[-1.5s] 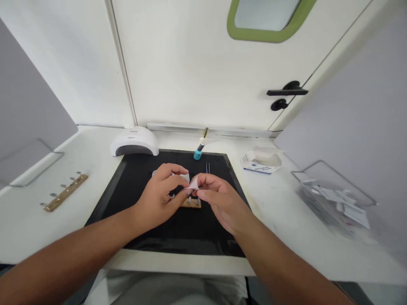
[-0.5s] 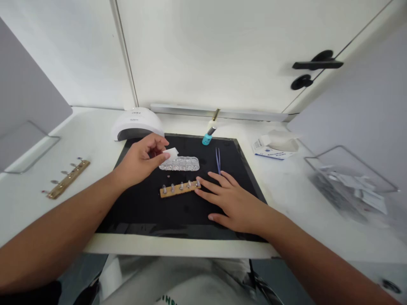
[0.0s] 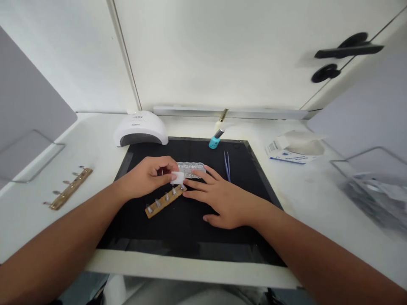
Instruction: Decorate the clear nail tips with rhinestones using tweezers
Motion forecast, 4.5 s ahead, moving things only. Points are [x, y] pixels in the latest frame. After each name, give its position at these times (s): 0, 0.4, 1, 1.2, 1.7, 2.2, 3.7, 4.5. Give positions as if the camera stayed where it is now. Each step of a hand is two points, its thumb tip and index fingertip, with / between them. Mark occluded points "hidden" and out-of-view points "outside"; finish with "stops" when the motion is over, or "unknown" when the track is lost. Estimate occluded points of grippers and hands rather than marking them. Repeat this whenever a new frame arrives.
small white wipe pad: [177, 178] [183, 184] [184, 185] [185, 187] [184, 189] [182, 187] [176, 180] [175, 194]
left hand: [176, 175]/[176, 174] [182, 179]/[179, 182] [181, 179]/[182, 182] [184, 184]/[183, 187] [184, 184]/[186, 190] [181, 182]/[183, 187] [175, 175]/[179, 178] [175, 188]/[178, 193]
right hand: [205, 217]/[182, 193] [195, 221]/[180, 191] [190, 220]/[177, 189] [189, 221]/[178, 190] [188, 222]/[177, 191] [188, 220]/[177, 190] [191, 219]/[181, 190] [182, 227]/[174, 196]

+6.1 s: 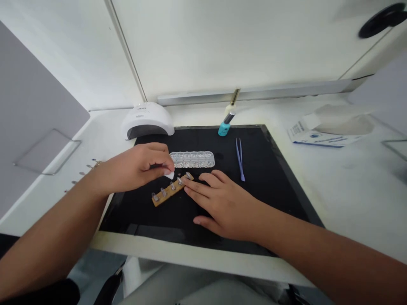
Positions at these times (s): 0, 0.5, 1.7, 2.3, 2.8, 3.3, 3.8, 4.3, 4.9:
small white wipe pad: [170, 175] [171, 187] [171, 186] [162, 180] [163, 195] [163, 194] [162, 194] [159, 188] [154, 200]
left hand: [170, 168]/[173, 175] [171, 180]/[171, 186] [173, 179]/[173, 186] [164, 174]/[165, 180] [163, 187]/[166, 194] [161, 187]/[166, 193] [161, 186]/[165, 193] [159, 182]/[160, 188] [155, 192]/[156, 201]
right hand: [193, 217]/[185, 189] [181, 222]/[180, 198] [176, 220]/[173, 191] [177, 220]/[174, 192] [173, 228]/[166, 199] [169, 230]/[165, 197] stops

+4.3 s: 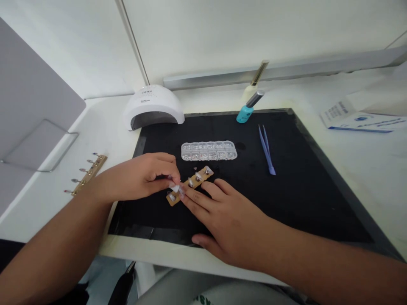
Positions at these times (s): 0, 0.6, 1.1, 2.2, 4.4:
small white wipe pad: [175, 187] [172, 201] [173, 200] [173, 161] [221, 113]
left hand: [175, 180]/[176, 187] [170, 192]/[173, 203] [169, 192]/[172, 202] [175, 157]/[173, 152] [225, 108]/[221, 104]
right hand: [189, 236]/[179, 194] [189, 235]/[180, 195] [189, 236]/[178, 194] [205, 240]/[194, 201] [210, 243]/[225, 239]

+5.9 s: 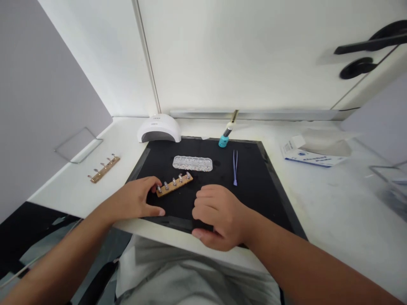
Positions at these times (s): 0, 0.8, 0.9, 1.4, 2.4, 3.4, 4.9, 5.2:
wooden stand with five clear nail tips: [174, 185] [201, 191] stops
blue-purple tweezers: [235, 168] [235, 168] [235, 168] [235, 168] [235, 168] [235, 168] hidden [242, 151]
left hand: [162, 208]/[160, 189] [184, 188]/[186, 182] [185, 187]/[186, 181] [173, 193]/[175, 181] [189, 144]/[185, 141] [200, 170]/[207, 165] [198, 166]/[204, 166] [200, 167]/[204, 165]
right hand: [193, 228]/[203, 229] [269, 133]/[258, 143] [271, 135]/[259, 144] [253, 141]/[250, 156] [233, 159]/[227, 155] [218, 172]/[211, 172] unknown

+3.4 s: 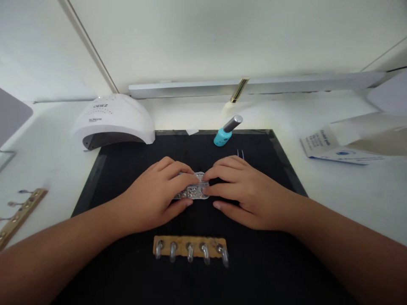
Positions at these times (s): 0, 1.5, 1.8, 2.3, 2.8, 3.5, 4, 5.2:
blue-purple tweezers: [240, 156] hidden [279, 186] [275, 186] [299, 194] [253, 174] [250, 198] [246, 194]
left hand: [186, 196]/[197, 185] [181, 187]/[191, 185] [185, 189]/[192, 185] [178, 192]/[194, 191] [171, 193]/[191, 195] [171, 194]/[192, 191] [176, 197]/[195, 186] [180, 197]/[197, 185]

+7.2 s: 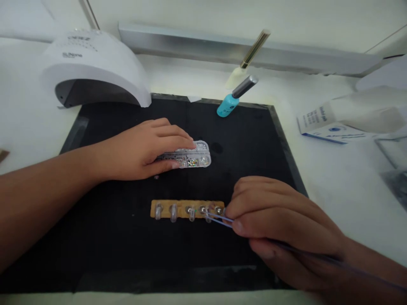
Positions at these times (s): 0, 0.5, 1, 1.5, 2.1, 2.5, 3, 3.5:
blue-purple tweezers: [302, 252] [289, 253] [290, 254] [290, 254] [295, 246] [308, 219] [313, 207] [316, 207]
left hand: [181, 164]/[195, 150] [174, 162]/[190, 153] [170, 211]/[174, 231] [172, 212]/[185, 228] [176, 212]/[183, 227] [178, 212]/[184, 224] [176, 208]/[201, 217] [178, 209]/[198, 222]
right hand: [256, 243]/[237, 236] [252, 245]/[234, 234] [253, 247]/[232, 236] [252, 248]/[232, 236] [261, 246]/[241, 234] [280, 227]/[257, 220] [282, 213]/[259, 207] [280, 209]/[258, 203]

